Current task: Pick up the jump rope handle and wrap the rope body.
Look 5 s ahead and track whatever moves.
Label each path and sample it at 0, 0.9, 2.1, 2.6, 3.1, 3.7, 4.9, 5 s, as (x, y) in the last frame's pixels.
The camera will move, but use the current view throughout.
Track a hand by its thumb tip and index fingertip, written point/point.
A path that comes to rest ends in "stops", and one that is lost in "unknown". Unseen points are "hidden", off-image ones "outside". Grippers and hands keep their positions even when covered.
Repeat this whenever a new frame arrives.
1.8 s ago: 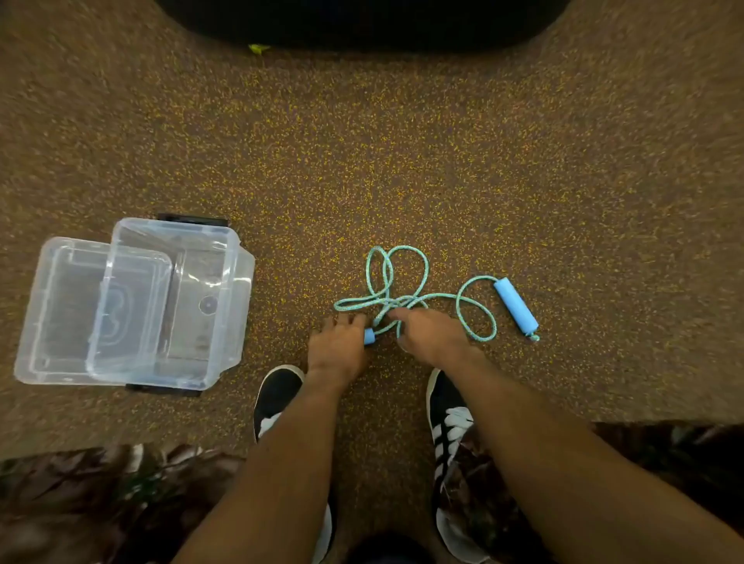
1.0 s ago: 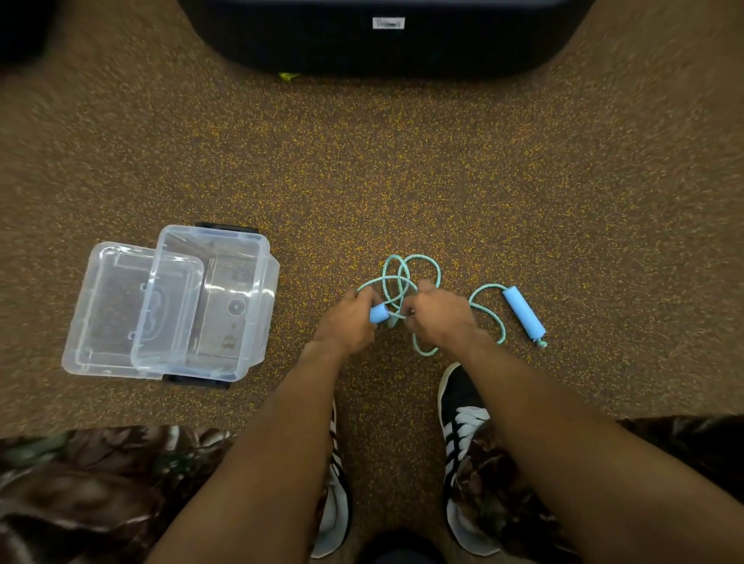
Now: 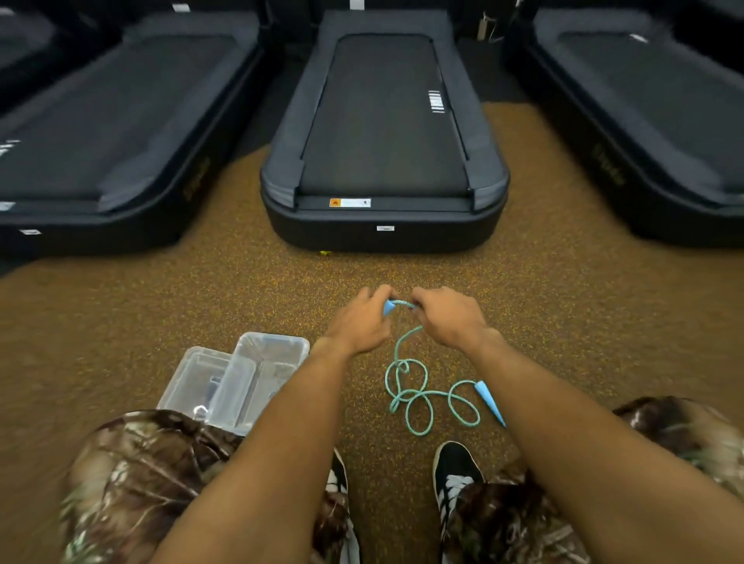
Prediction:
green jump rope with blue handles: (407, 370) (435, 327) (448, 309) (468, 314) (478, 305) (429, 247) (468, 284) (465, 280)
left hand: (390, 316)/(397, 299) (412, 205)/(436, 204) (436, 195)/(447, 189) (442, 237)/(464, 241) (436, 246)/(461, 230) (409, 219)/(417, 168) (417, 220)/(457, 193) (419, 216)/(456, 195)
right hand: (413, 304)/(417, 308) (434, 157)/(429, 167) (437, 148)/(428, 158) (439, 191)/(448, 204) (451, 210)/(455, 236) (429, 253)/(418, 263) (415, 178)/(424, 189) (412, 177)/(426, 181)

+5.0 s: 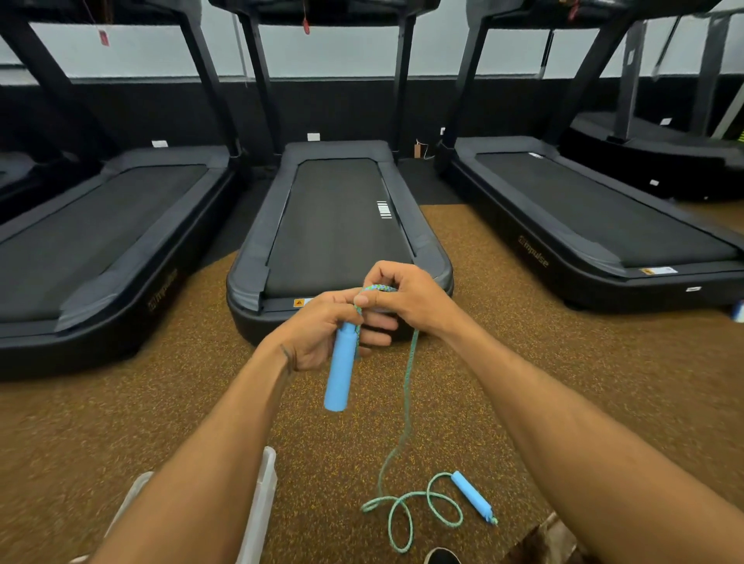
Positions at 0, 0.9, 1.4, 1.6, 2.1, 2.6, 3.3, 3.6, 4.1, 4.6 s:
green jump rope with blue handles: (408, 378) (400, 371) (357, 321) (355, 319) (355, 319) (341, 329) (358, 338) (360, 339) (341, 319) (336, 317)
left hand: (363, 326)/(392, 306) (368, 297)/(391, 296) (359, 263)/(380, 245) (357, 261)/(377, 243) (344, 262)/(356, 245) (345, 284)/(357, 266) (361, 293)/(383, 295) (360, 296)/(394, 297) (321, 270)/(355, 257) (312, 264)/(346, 252)
right hand: (354, 296)/(366, 297) (365, 259)/(367, 282) (366, 286)/(361, 299) (375, 301)/(360, 307) (360, 341)/(353, 354) (350, 340)/(361, 352) (365, 283)/(367, 283) (369, 273)/(363, 281) (356, 315)/(344, 330) (350, 326)/(347, 340)

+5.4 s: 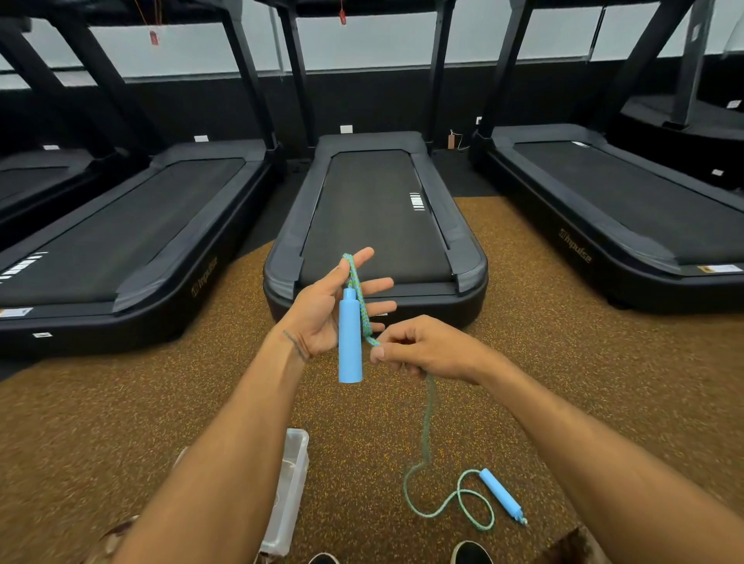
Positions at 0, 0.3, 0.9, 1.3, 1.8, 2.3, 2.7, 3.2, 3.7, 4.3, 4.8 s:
green jump rope with blue handles: (363, 312) (367, 317) (381, 338) (389, 343) (395, 337) (383, 322) (373, 310) (377, 309) (361, 295) (358, 306) (381, 326)
left hand: (347, 261)/(372, 254) (356, 272)/(380, 264) (383, 296)/(409, 307) (391, 308)/(420, 310) (395, 308)/(431, 308) (387, 288)/(418, 296) (367, 271)/(399, 271) (362, 278)/(390, 272) (339, 263)/(362, 249) (335, 267)/(362, 269) (340, 265)/(404, 293)
right hand: (372, 352)/(376, 362) (374, 346)/(380, 353) (382, 309)/(384, 307) (394, 293)/(401, 291) (406, 290)/(402, 302) (398, 297)/(383, 295) (383, 296)/(360, 302) (385, 293)/(374, 305) (389, 323)/(377, 332) (373, 343)/(393, 355) (378, 327)/(389, 328)

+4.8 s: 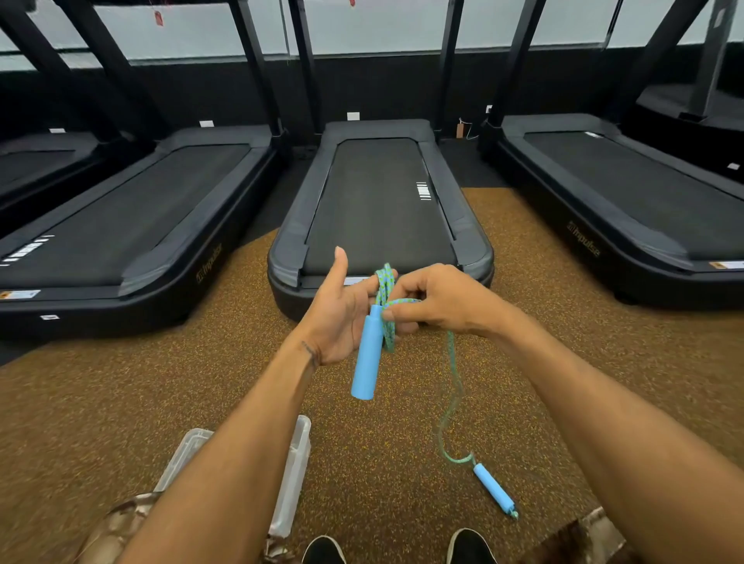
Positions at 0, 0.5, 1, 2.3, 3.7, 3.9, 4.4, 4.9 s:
green jump rope with blue handles: (386, 314) (403, 334) (403, 329) (376, 292) (377, 299) (372, 300) (378, 314) (390, 337)
left hand: (345, 251)/(409, 281) (361, 255)/(432, 305) (371, 258)/(435, 310) (303, 227)/(398, 254) (316, 228)/(393, 262) (317, 231)/(372, 258) (329, 242)/(403, 281) (346, 253)/(423, 309)
right hand: (383, 315)/(394, 316) (403, 292)/(410, 289) (414, 276)/(410, 287) (398, 317)/(390, 325) (389, 341)/(396, 322) (396, 353)/(404, 334) (386, 341)/(388, 326) (389, 305)/(393, 295)

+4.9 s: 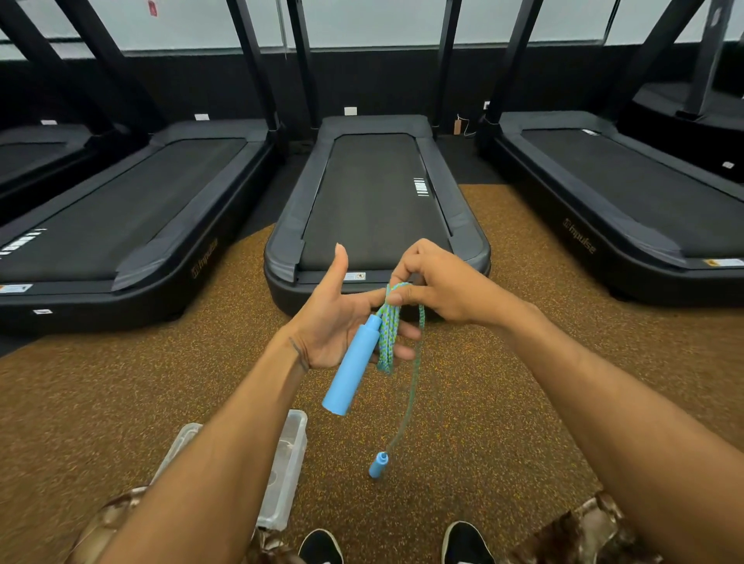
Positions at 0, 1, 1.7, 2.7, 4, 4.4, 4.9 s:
green jump rope with blue handles: (387, 330) (383, 328) (363, 301) (357, 288) (380, 316) (382, 348) (382, 346)
left hand: (344, 246)/(420, 303) (333, 241)/(425, 303) (295, 225)/(396, 266) (285, 221)/(380, 251) (356, 246)/(415, 294) (370, 260)/(425, 320) (379, 261)/(426, 333)
right hand: (386, 299)/(390, 289) (399, 297)/(395, 293) (399, 296)/(393, 312) (389, 328)/(375, 332) (378, 352)/(394, 354) (381, 328)/(393, 319) (388, 313)/(386, 304)

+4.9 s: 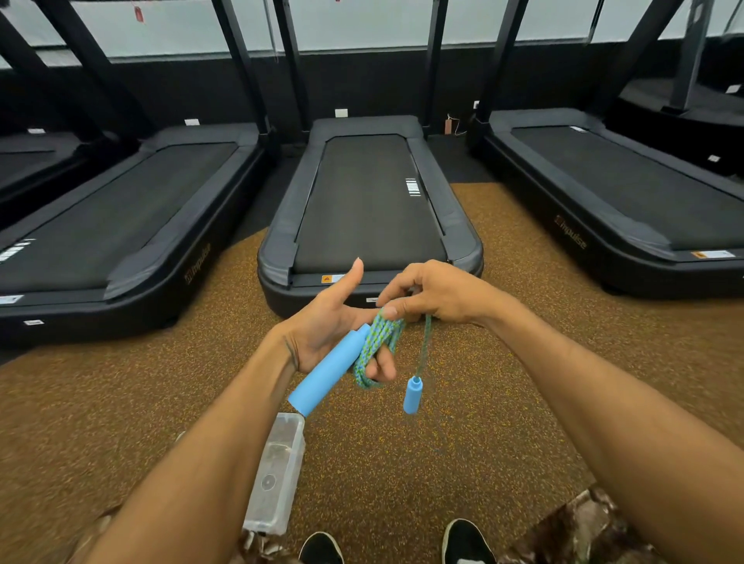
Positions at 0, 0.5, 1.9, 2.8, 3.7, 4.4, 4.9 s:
green jump rope with blue handles: (374, 347) (379, 327) (366, 293) (357, 274) (361, 349) (378, 342) (379, 314)
left hand: (368, 263)/(417, 333) (385, 336)/(405, 321) (357, 271)/(386, 258) (351, 248)/(367, 236) (384, 318)/(386, 348) (376, 345)/(386, 332) (372, 303)/(377, 280)
right hand: (379, 314)/(377, 305) (391, 304)/(388, 302) (416, 268)/(383, 295) (376, 347)/(373, 363) (376, 351)/(377, 315) (374, 325)/(386, 337) (383, 291)/(388, 309)

